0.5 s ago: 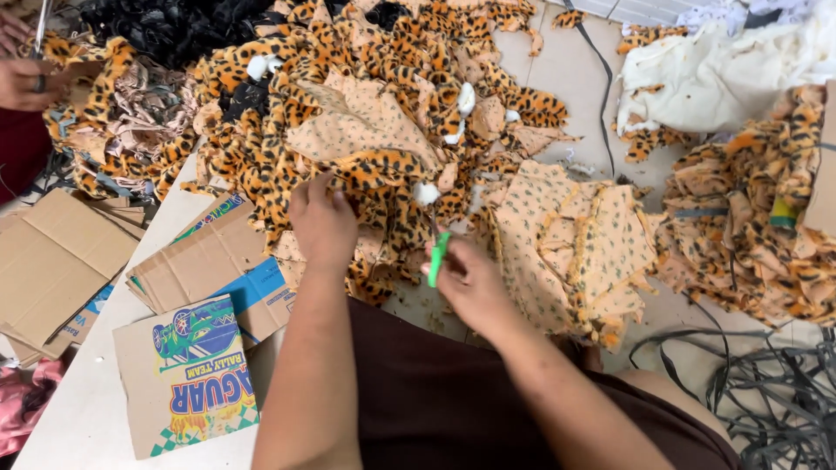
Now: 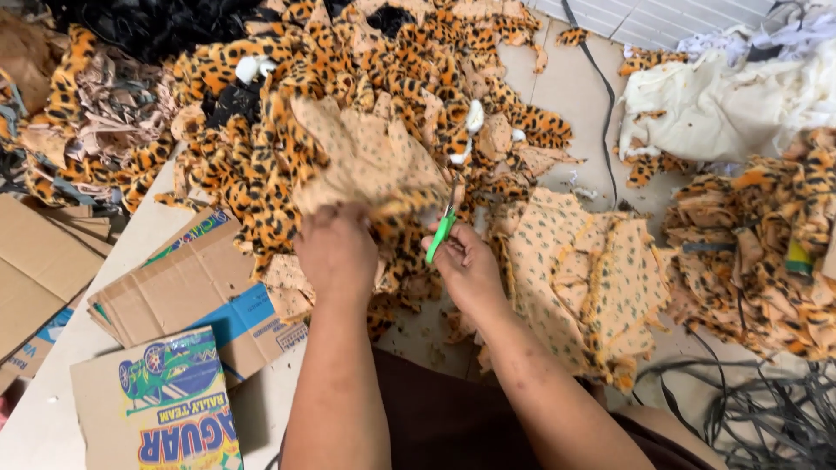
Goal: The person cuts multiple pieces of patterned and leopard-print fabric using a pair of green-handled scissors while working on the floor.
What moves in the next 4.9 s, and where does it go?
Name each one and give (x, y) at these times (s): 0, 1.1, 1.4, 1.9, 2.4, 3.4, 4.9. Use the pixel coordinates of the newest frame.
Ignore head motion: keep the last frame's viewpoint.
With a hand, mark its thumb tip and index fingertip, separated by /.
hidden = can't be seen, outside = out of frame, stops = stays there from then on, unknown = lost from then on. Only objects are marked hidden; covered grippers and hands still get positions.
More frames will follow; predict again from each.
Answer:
green-handled scissors: (444, 228) (462, 179) (419, 255) (413, 230) (411, 228) (426, 205) (476, 148)
rounded leopard-print fabric piece with peach backing: (366, 159) (394, 197) (414, 190) (418, 191) (417, 189) (427, 189) hidden
left hand: (366, 222)/(365, 219) (385, 203)/(387, 215) (390, 187)/(404, 207) (389, 194)/(408, 227) (396, 201)/(402, 244) (403, 229)/(403, 269) (435, 212)/(409, 228)
right hand: (423, 242)/(430, 226) (438, 204)/(449, 200) (417, 263)/(409, 296) (406, 243)/(403, 268) (405, 240)/(402, 271) (424, 210)/(413, 248) (443, 169)/(464, 154)

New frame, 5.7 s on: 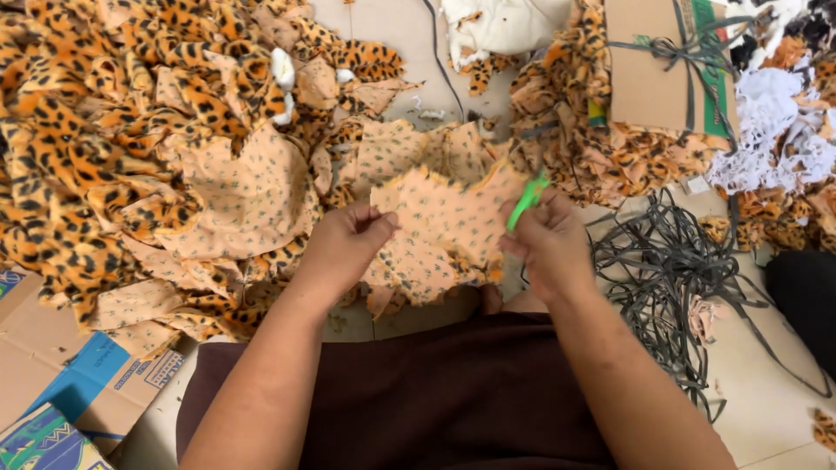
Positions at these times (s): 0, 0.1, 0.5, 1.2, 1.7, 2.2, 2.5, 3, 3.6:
green-handled scissors: (528, 198) (516, 221) (529, 212) (456, 192) (309, 175) (199, 95) (231, 200) (162, 111) (214, 233)
rounded leopard-print fabric piece with peach backing: (246, 193) (246, 193) (246, 193) (246, 193) (230, 205) (152, 199) (167, 200) (68, 190) (146, 209)
jagged leopard-print fabric piece with peach backing: (441, 232) (447, 245) (452, 244) (404, 257) stops
left hand: (400, 223)/(391, 242) (411, 238)/(400, 256) (413, 234)/(415, 220) (445, 218)/(420, 176) (201, 223)/(169, 217) (68, 217)/(65, 222) (103, 229)/(92, 234) outside/(19, 212) (73, 257)/(124, 242)
right hand: (512, 214)/(524, 203) (507, 233)/(515, 220) (513, 221)/(521, 200) (442, 208)/(451, 181) (308, 197)/(293, 168) (178, 129)/(185, 117) (211, 231)/(231, 234) (125, 135)/(108, 133) (162, 243)/(197, 239)

